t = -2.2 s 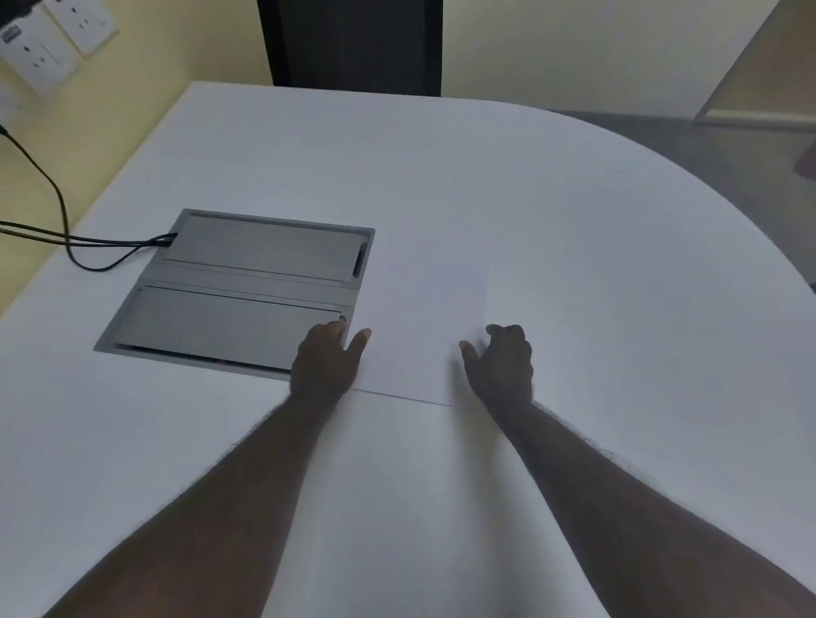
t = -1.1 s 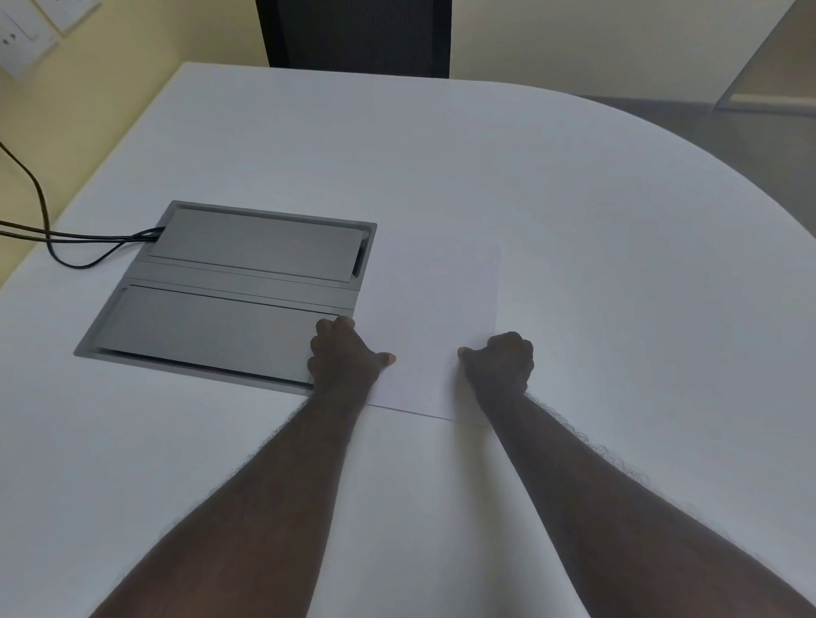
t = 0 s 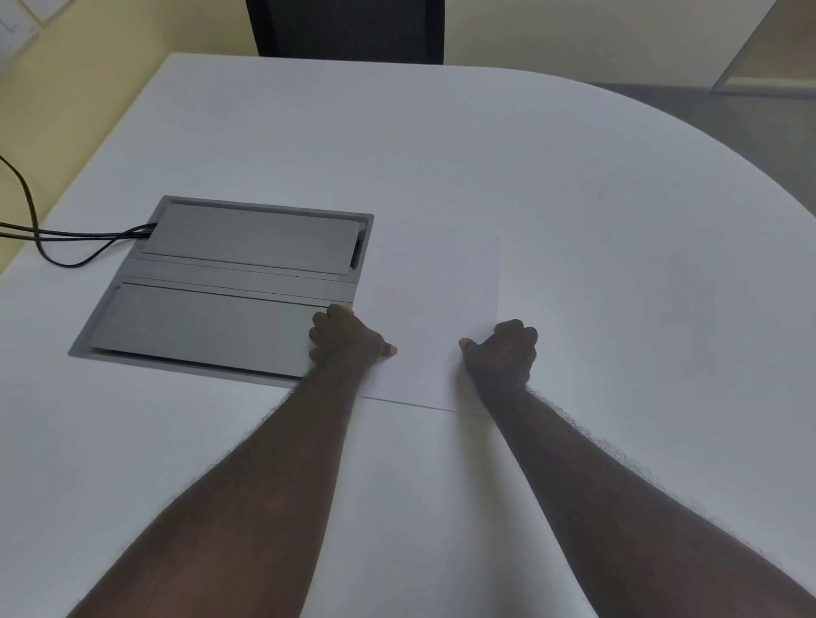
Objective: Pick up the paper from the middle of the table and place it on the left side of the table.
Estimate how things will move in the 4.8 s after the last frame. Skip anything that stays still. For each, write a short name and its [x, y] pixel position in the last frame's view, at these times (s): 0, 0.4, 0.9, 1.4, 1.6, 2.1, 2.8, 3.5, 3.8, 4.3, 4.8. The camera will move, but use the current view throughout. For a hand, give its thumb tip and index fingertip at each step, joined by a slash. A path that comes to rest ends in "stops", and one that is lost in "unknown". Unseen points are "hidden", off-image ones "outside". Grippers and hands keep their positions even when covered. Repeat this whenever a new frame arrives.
white sheet of paper: [427, 312] [427, 312] [426, 312] [428, 310] [428, 309] [426, 299] [417, 311] [388, 342] [406, 358] [394, 512] hidden
left hand: [393, 346]/[343, 317] [394, 346]/[348, 310] [358, 321]/[351, 316] [351, 324]/[352, 313] [352, 321]/[354, 319] [347, 314]/[347, 311] [331, 320]/[339, 320] [267, 374]/[274, 367] [250, 414]/[259, 407] outside unknown
right hand: [469, 338]/[501, 332] [468, 338]/[502, 332] [467, 338]/[500, 332] [468, 339]/[498, 333] [469, 340]/[498, 334] [481, 326]/[499, 323] [509, 332]/[503, 337] [482, 380]/[507, 414] [533, 422]/[550, 468] outside/[611, 615] unknown

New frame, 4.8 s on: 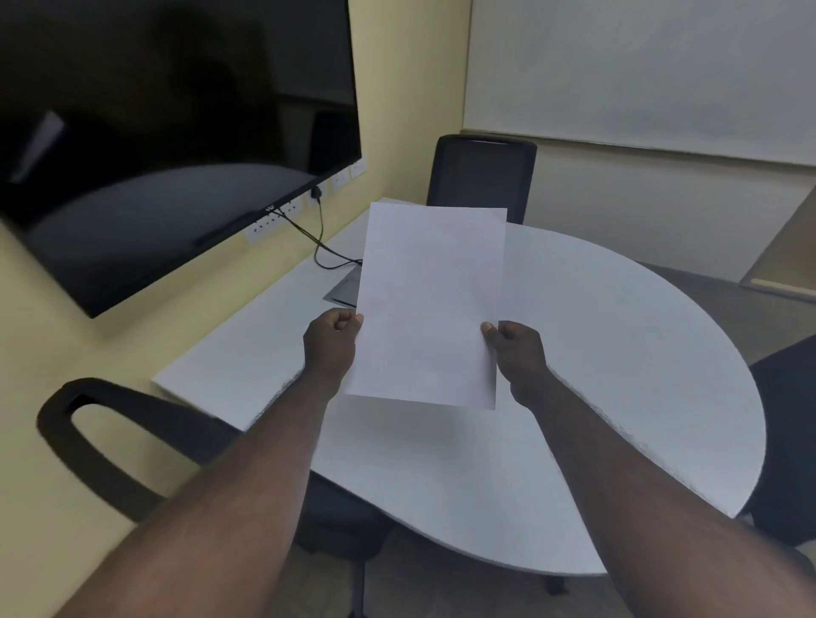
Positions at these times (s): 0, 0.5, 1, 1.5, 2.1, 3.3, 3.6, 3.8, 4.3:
white sheet of paper: [430, 303] [333, 313] [293, 314] [314, 295] [312, 289] [342, 361] [340, 373] stops
left hand: [358, 316]/[359, 323] [238, 329]/[242, 333] [207, 321]/[209, 325] [243, 299]/[243, 303] [247, 287]/[249, 291] [302, 350]/[299, 351] [302, 361]/[300, 361] [301, 369]/[297, 366] [300, 373]/[296, 366]
right hand: [485, 327]/[491, 342] [376, 341]/[377, 362] [328, 343]/[329, 363] [346, 323]/[348, 339] [335, 315]/[331, 325] [364, 379]/[362, 387] [363, 390]/[360, 397] [362, 393]/[361, 397] [362, 394]/[369, 398]

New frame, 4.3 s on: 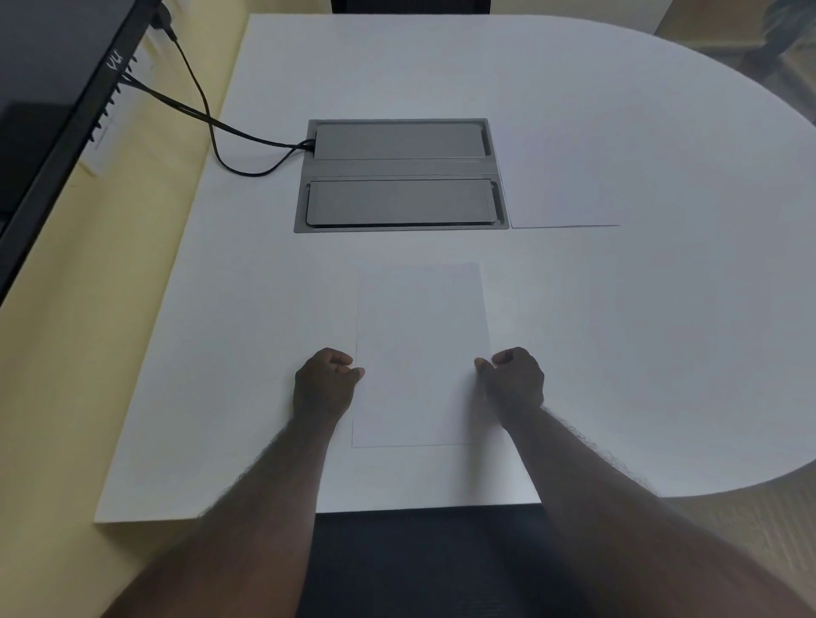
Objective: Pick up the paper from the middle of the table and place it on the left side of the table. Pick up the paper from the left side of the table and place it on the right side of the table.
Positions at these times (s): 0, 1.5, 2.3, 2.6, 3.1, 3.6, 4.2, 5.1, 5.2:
white sheet of paper: [422, 350] [382, 332] stops
left hand: [361, 372]/[351, 367] [640, 259]/[615, 223] outside [789, 171]/[745, 141] [658, 152]/[621, 135] [584, 169]/[548, 161] [546, 186]/[509, 181] [546, 194]/[502, 184] [546, 194]/[503, 185]
right hand: [479, 360]/[493, 361] outside outside outside [740, 170]/[743, 154] [650, 167]/[659, 158] [589, 181]/[611, 181] [587, 190]/[610, 184] [588, 190]/[609, 183]

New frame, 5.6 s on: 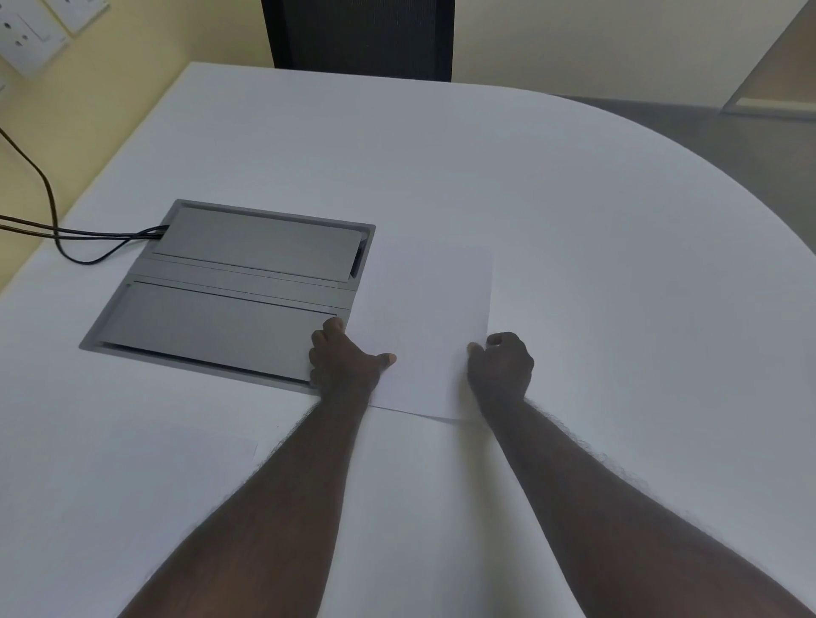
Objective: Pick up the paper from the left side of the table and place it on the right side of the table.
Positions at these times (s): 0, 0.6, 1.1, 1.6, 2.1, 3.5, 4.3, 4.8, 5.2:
white sheet of paper: [421, 325] [428, 323] [425, 330] [422, 331] [421, 331] [485, 307] outside hidden hidden
left hand: [392, 355]/[340, 327] [351, 339]/[328, 335] [375, 367]/[347, 338] [376, 381]/[341, 343] [374, 380]/[340, 345] [344, 328]/[350, 343] [786, 433]/[756, 438] unknown
right hand: [477, 347]/[480, 349] [497, 346]/[491, 352] [489, 346]/[486, 354] [482, 351]/[486, 349] [486, 348]/[486, 349] [629, 357]/[618, 370] outside unknown

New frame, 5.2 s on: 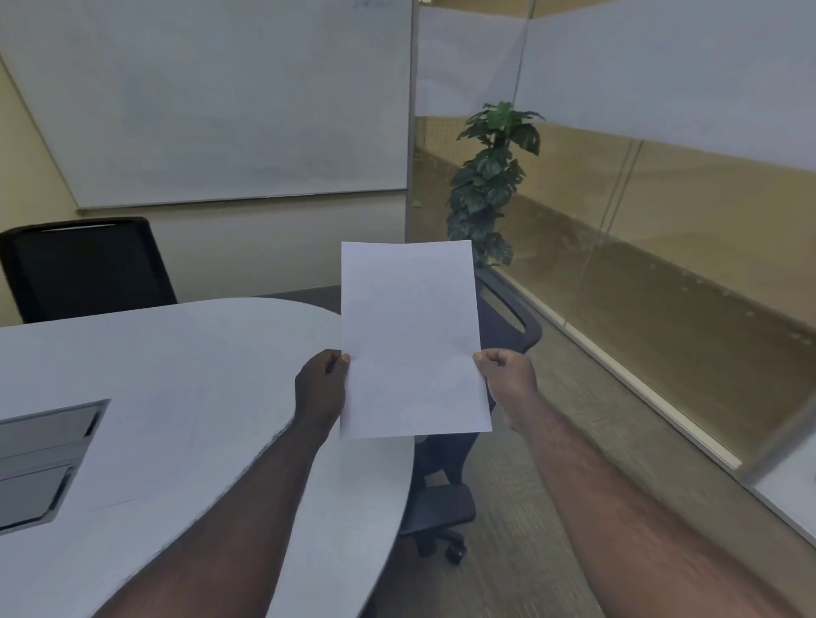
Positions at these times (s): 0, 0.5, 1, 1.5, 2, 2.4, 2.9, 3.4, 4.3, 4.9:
white sheet of paper: [412, 336] [477, 301] [494, 264] [518, 238] [515, 225] [477, 209] [441, 202] [413, 211] [350, 281] [337, 340]
left hand: [345, 357]/[355, 366] [421, 316]/[425, 327] [447, 274]/[451, 284] [478, 250]/[484, 255] [482, 237]/[484, 244] [450, 223]/[457, 227] [425, 217]/[431, 224] [409, 230]/[412, 232] [362, 311]/[364, 312] [349, 372]/[354, 379]
right hand: [480, 353]/[477, 359] [529, 323]/[526, 326] [539, 284]/[537, 288] [554, 253]/[550, 257] [543, 238]/[540, 241] [501, 219]/[498, 221] [459, 209]/[455, 214] [422, 215]/[417, 220] [353, 274]/[349, 279] [336, 325]/[338, 327]

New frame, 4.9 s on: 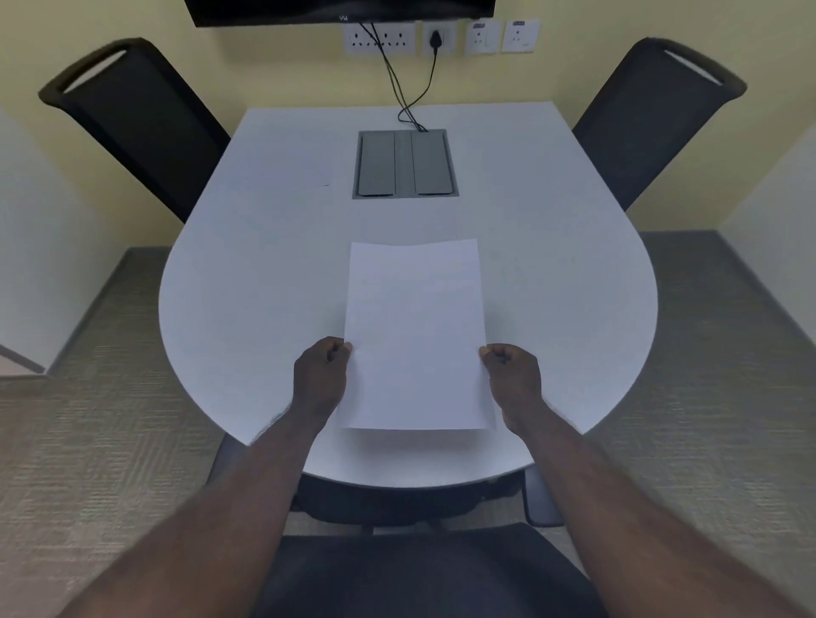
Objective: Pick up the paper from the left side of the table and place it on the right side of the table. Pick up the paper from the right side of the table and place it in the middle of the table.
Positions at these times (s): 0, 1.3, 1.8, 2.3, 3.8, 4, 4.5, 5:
white sheet of paper: [416, 334] [405, 371] stops
left hand: [344, 345]/[347, 360] [358, 381]/[347, 379] [360, 377]/[344, 380] [378, 338]/[365, 336] outside outside outside outside
right hand: [483, 348]/[479, 352] [458, 382]/[461, 384] [451, 378]/[466, 380] [471, 346]/[493, 339] outside outside outside outside

